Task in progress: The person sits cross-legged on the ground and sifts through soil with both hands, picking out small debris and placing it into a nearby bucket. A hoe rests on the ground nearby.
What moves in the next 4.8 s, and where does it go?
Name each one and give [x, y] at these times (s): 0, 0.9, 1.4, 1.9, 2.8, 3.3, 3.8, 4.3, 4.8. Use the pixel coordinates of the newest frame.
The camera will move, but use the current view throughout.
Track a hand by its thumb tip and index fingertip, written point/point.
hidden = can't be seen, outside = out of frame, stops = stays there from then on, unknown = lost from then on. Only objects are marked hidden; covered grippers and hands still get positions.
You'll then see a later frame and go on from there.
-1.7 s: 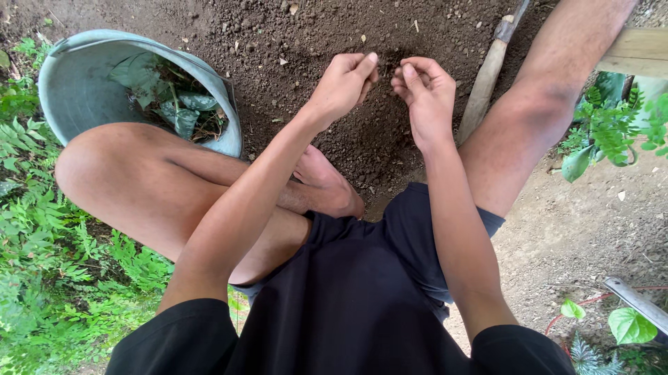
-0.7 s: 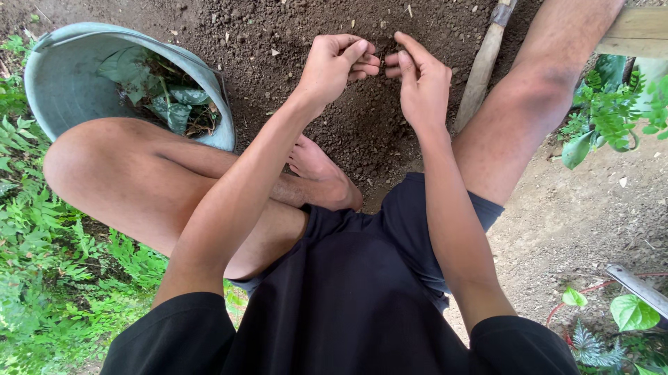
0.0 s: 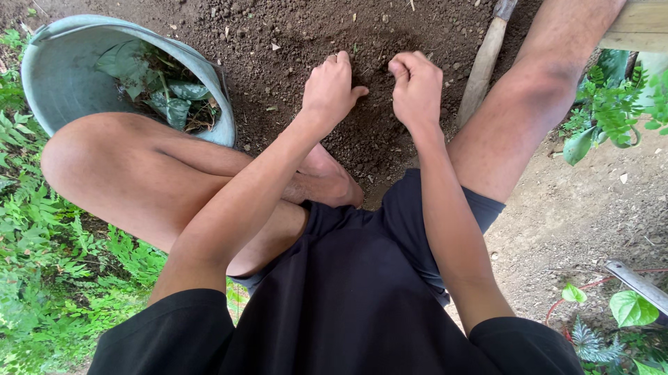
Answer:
left hand: [365, 88]/[342, 64] [371, 47]/[358, 69] [370, 43]/[369, 57] [360, 24]/[356, 30] [384, 80]/[391, 85] [372, 64]/[372, 74] [371, 39]/[380, 38] [383, 62]/[394, 54] [384, 77]/[383, 66]
right hand: [396, 64]/[395, 62] [392, 53]/[387, 60] [384, 57]/[387, 52] outside [386, 88]/[397, 72] [408, 48]/[409, 32] unknown

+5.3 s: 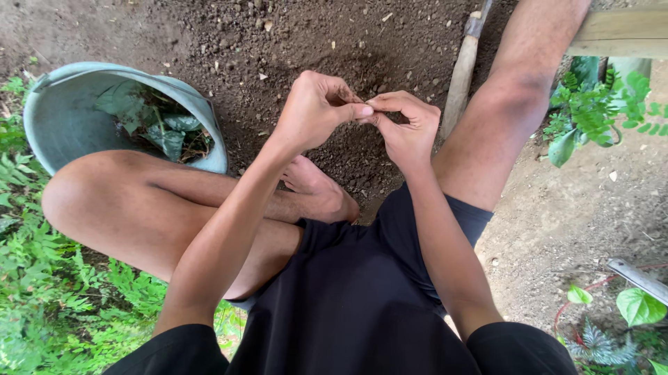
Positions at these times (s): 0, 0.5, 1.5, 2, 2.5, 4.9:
left hand: [368, 109]/[359, 110] [371, 126]/[363, 125] [370, 106]/[370, 96] [353, 84]/[348, 85] [353, 70]/[339, 67] [354, 75]/[368, 83]
right hand: [371, 110]/[373, 102] [373, 124]/[375, 122] [372, 106]/[370, 96] [361, 81]/[371, 66] [374, 14]/outside [379, 64]/[384, 71]

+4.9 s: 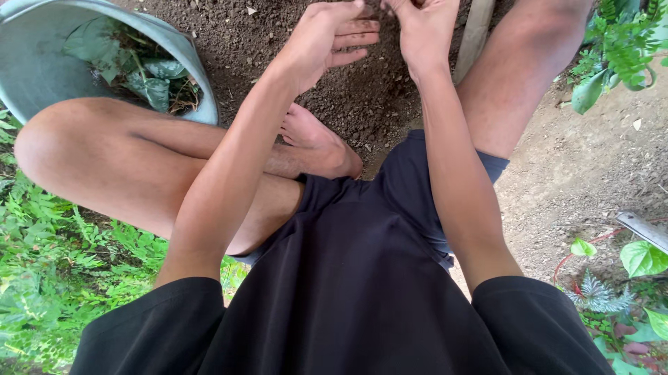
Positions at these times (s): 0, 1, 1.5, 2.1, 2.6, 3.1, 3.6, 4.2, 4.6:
left hand: [356, 1]/[372, 13] outside/[368, 10] outside outside outside/[347, 14] outside outside outside [371, 17]/[386, 14]
right hand: outside [367, 11]/outside outside outside [380, 1]/outside outside outside outside outside/[386, 12]

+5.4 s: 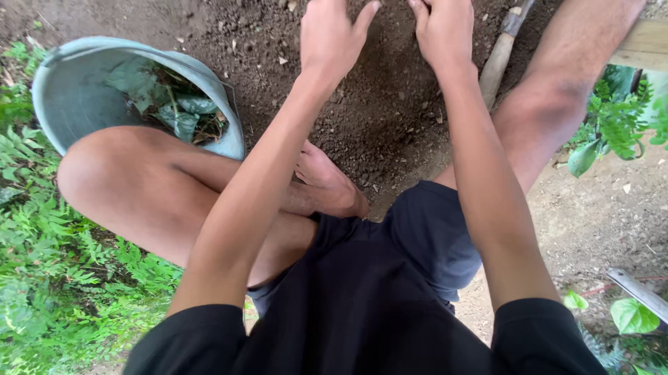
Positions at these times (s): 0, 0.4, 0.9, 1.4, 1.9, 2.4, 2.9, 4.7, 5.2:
right hand: outside [430, 50]/[430, 43] [436, 84]/[425, 83] [426, 80]/[419, 62] [412, 88]/[407, 71] [396, 99]/[403, 87] [392, 101]/[395, 88] unknown

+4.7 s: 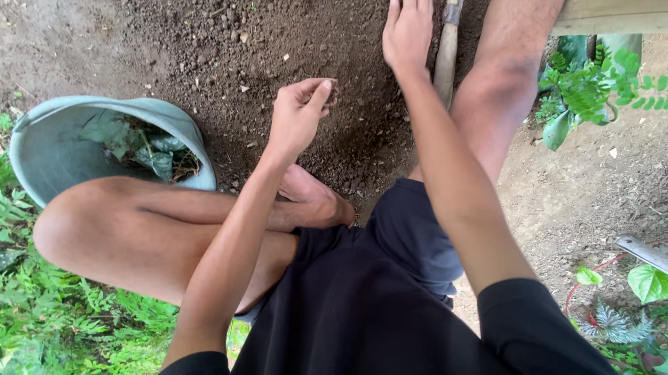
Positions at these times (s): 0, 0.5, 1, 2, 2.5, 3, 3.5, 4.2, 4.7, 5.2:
handful of dark soil: hidden [370, 81] [355, 100] [388, 65] [388, 71] [385, 72] [365, 83] [378, 82] [353, 80] [357, 92]
left hand: [327, 84]/[334, 84] [328, 83]/[339, 74] [333, 92]/[352, 94] [345, 94]/[358, 91] [322, 91]/[349, 93] [328, 79]/[337, 103] [321, 71]/[315, 109] [296, 72]/[333, 68] [329, 78]/[345, 78] [336, 109]/[358, 76]

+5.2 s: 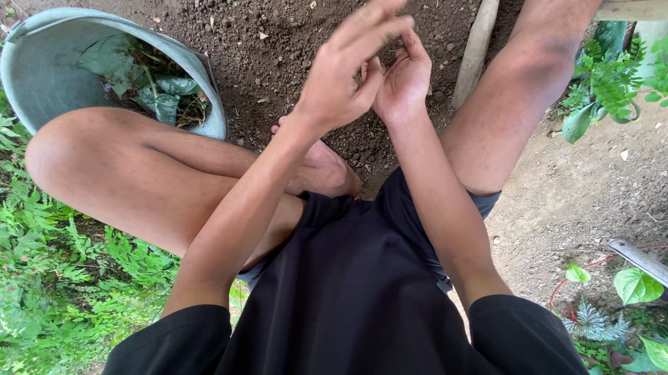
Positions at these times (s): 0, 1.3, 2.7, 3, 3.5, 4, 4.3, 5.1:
handful of dark soil: [388, 50] [382, 43] [384, 30] [390, 39] [397, 47] hidden hidden hidden
left hand: [369, 59]/[403, 21] [373, 61]/[381, 45] [372, 40]/[376, 43] [358, 31]/[360, 31] [365, 35]/[356, 44] [356, 34]/[357, 40] [349, 15]/[341, 52] [359, 38]/[345, 24]
right hand: [413, 28]/[393, 16] [439, 18]/[371, 2] [419, 18]/outside [400, 21]/[391, 1] [401, 27]/[388, 31] [391, 24]/[380, 40] [384, 29]/[374, 31] outside

